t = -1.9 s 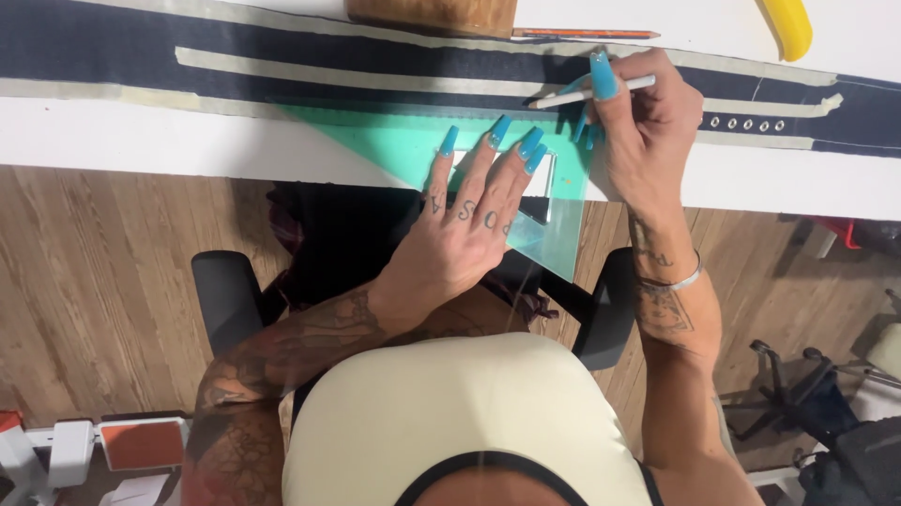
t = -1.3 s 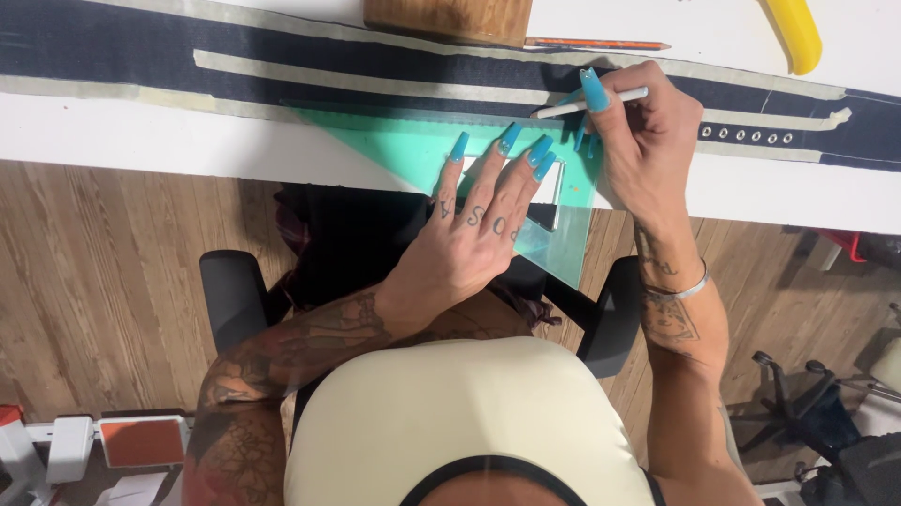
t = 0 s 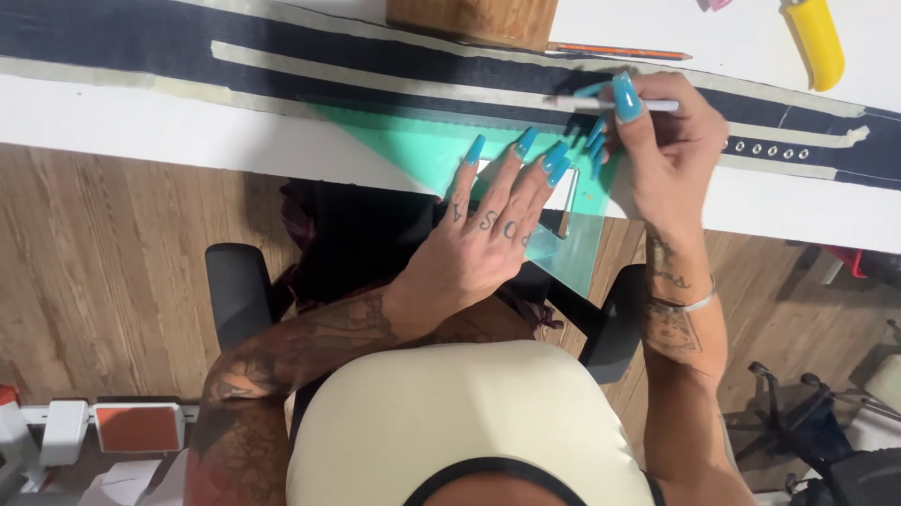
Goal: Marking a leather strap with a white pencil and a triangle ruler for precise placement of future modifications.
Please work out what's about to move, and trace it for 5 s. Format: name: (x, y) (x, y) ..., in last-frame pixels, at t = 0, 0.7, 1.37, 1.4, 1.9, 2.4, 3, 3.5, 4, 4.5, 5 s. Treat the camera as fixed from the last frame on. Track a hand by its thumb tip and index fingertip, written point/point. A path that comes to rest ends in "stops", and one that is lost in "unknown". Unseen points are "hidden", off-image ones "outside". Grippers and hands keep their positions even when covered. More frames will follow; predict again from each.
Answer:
white pencil: (611, 104) (610, 117) (593, 128) (590, 134) (710, 114) (610, 124) (599, 145) (639, 119) (625, 113) (591, 122) (589, 122)
right hand: (617, 103)/(612, 96) (617, 100)/(613, 110) (579, 113)/(597, 131) (577, 119)/(595, 133) (741, 110)/(722, 109) (611, 124)/(613, 116) (596, 138)/(606, 140) (651, 115)/(649, 114) (640, 104)/(640, 106) (592, 112)/(595, 113) (588, 112)/(591, 115)

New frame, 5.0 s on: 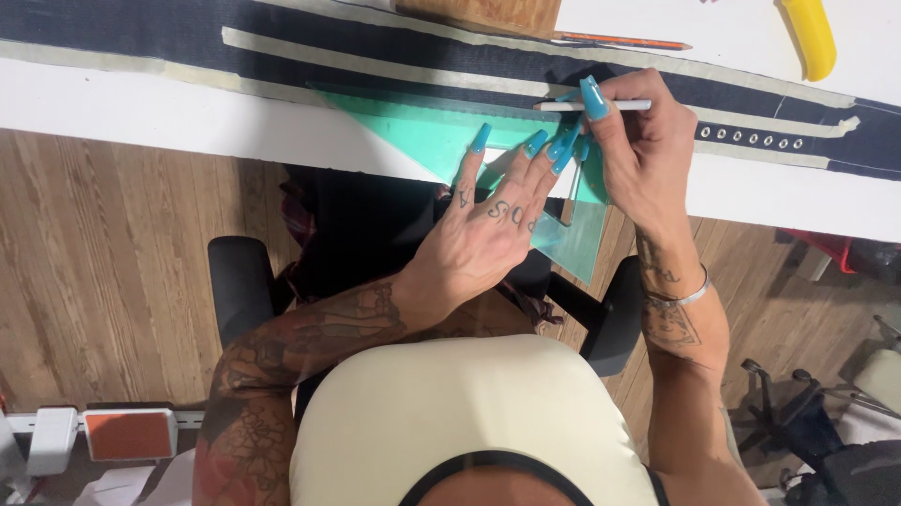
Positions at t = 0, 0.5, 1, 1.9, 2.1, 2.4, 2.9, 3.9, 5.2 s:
white pencil: (593, 107) (588, 112) (589, 113) (591, 115) (593, 118) (645, 87) (622, 90) (569, 105) (566, 90)
right hand: (592, 96)/(595, 100) (585, 104)/(593, 109) (583, 105)/(593, 104) (588, 111)/(594, 109) (588, 114)/(593, 110) (648, 80)/(652, 81) (626, 80)/(626, 84) (565, 95)/(572, 99) (570, 77)/(571, 86)

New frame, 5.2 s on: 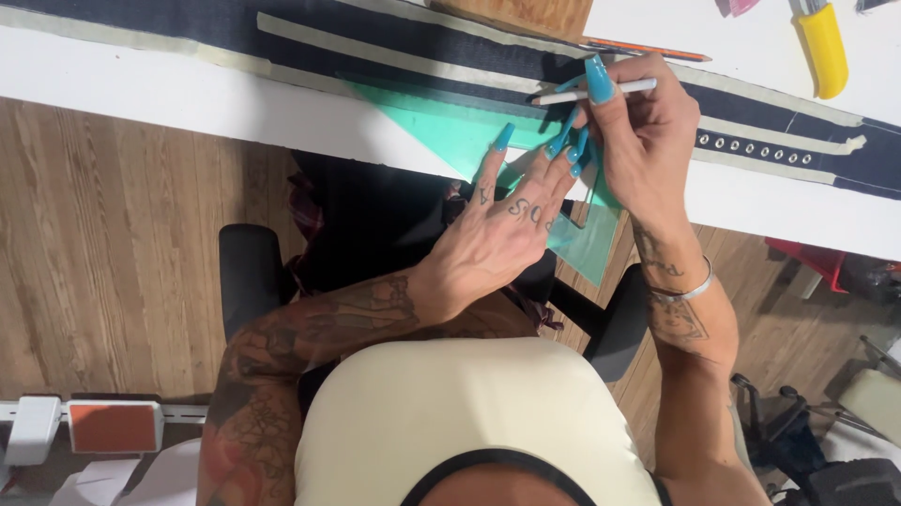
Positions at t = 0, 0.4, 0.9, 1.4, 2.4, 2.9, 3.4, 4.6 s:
white pencil: (593, 93) (580, 93) (573, 97) (573, 102) (574, 74) (559, 87) (552, 89) (557, 83)
right hand: (598, 79)/(598, 89) (580, 81)/(578, 90) (566, 85)/(571, 93) (566, 95)/(569, 94) (567, 77)/(568, 65) (565, 75)/(558, 82) (556, 78)/(545, 85) (566, 69)/(562, 78)

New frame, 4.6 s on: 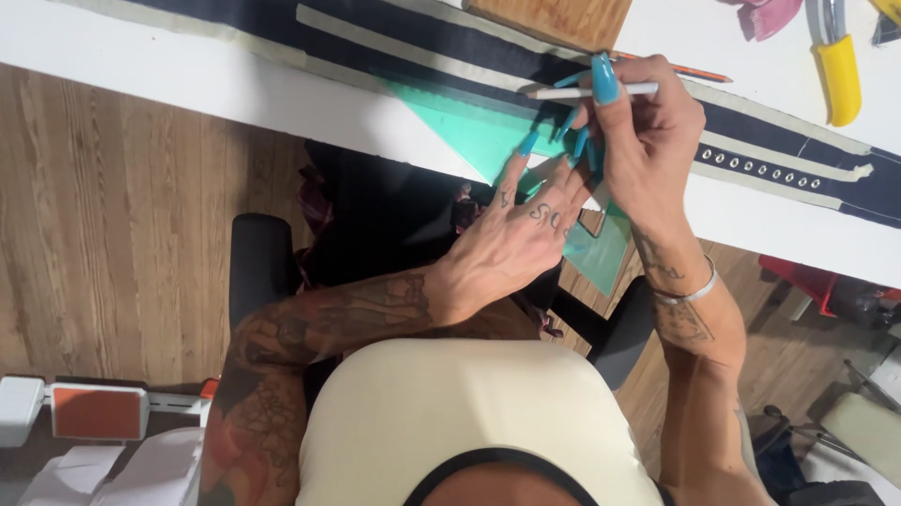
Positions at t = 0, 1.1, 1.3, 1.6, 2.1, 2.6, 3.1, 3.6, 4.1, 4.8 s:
white pencil: (593, 91) (577, 90) (617, 74) (593, 80) (568, 93) (564, 92) (562, 100) (557, 104) (575, 75) (550, 85)
left hand: (556, 215)/(584, 177) (554, 218)/(584, 179) (547, 217)/(586, 179) (550, 223)/(587, 181) (558, 213)/(578, 177) (550, 213)/(578, 180) (549, 211)/(562, 186) (545, 214)/(565, 185) (548, 222)/(585, 181) (548, 214)/(579, 179)
right hand: (604, 78)/(597, 87) (586, 80)/(572, 83) (635, 58)/(615, 66) (607, 68)/(592, 71) (575, 76)/(564, 91) (569, 77)/(558, 89) (560, 97)/(559, 96) (563, 98)/(558, 94) (584, 63)/(572, 70) (552, 71)/(546, 78)

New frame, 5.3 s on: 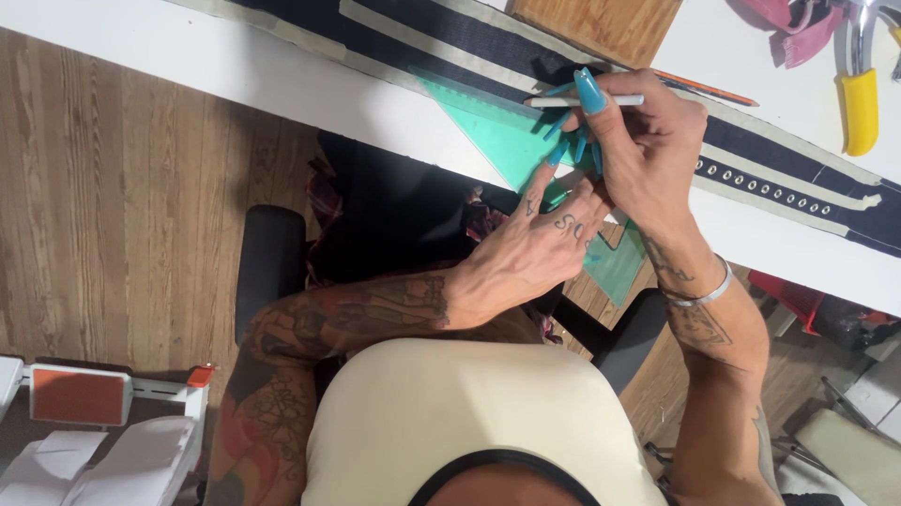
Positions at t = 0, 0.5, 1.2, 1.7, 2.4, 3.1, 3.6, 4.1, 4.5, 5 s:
white pencil: (583, 101) (580, 101) (583, 114) outside (835, 166) (730, 175) (682, 177) (681, 173) (676, 175) (626, 161)
green transparent triangle ruler: (570, 177) (571, 176) (575, 176) (588, 183) (505, 159) (518, 159) (554, 170) (556, 169) (518, 154) (441, 127)
long dark strap with tape and eyelets: (553, 86) (553, 86) (553, 86) (553, 86) (563, 89) (596, 97) stops
left hand: (572, 224)/(603, 194) (573, 226)/(604, 192) (570, 225)/(595, 202) (585, 225)/(625, 190) (497, 203)/(552, 174) (526, 197)/(565, 167) (573, 212)/(602, 174) (551, 224)/(561, 170) (496, 208)/(508, 149) (418, 177)/(429, 132)
right hand: (588, 90)/(578, 94) (581, 90)/(572, 91) (586, 110)/(577, 102) outside (810, 197)/(820, 164) (711, 197)/(735, 172) (646, 203)/(678, 171) (642, 195)/(673, 166) (654, 200)/(672, 170) (604, 198)/(607, 152)

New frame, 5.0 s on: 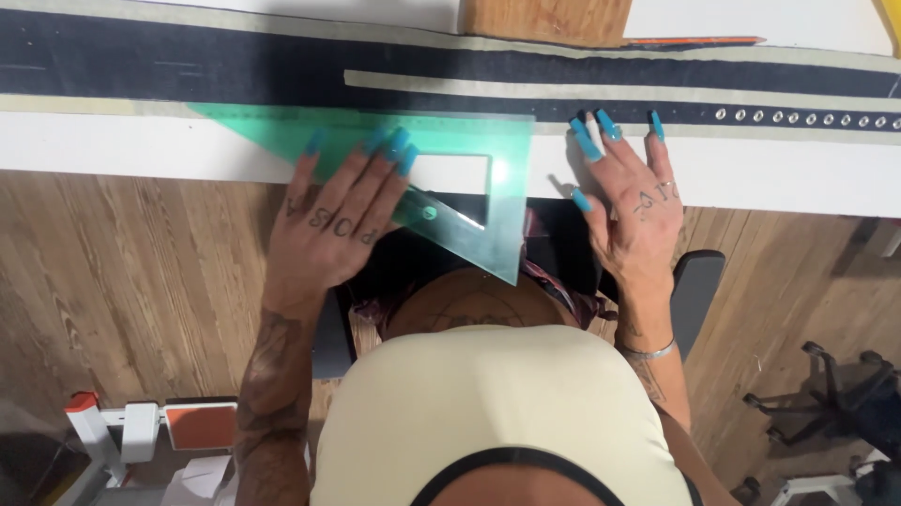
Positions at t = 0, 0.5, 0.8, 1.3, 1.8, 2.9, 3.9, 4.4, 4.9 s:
white pencil: (602, 157) (534, 197) (536, 201) (534, 192) (534, 191) (528, 195) (531, 194) (728, 156) (588, 90)
left hand: (406, 218)/(405, 176) (412, 220)/(409, 177) (412, 218)/(411, 173) (435, 184)/(437, 166) (432, 189)/(434, 170) (424, 202)/(414, 179) (424, 195)/(427, 176) stops
right hand: (586, 201)/(584, 150) (496, 306)/(520, 203) (518, 265)/(525, 209) (516, 255)/(523, 198) (515, 254)/(526, 202) (501, 258)/(520, 209) (504, 257)/(526, 212) (725, 179)/(715, 144) (598, 72)/(593, 77)

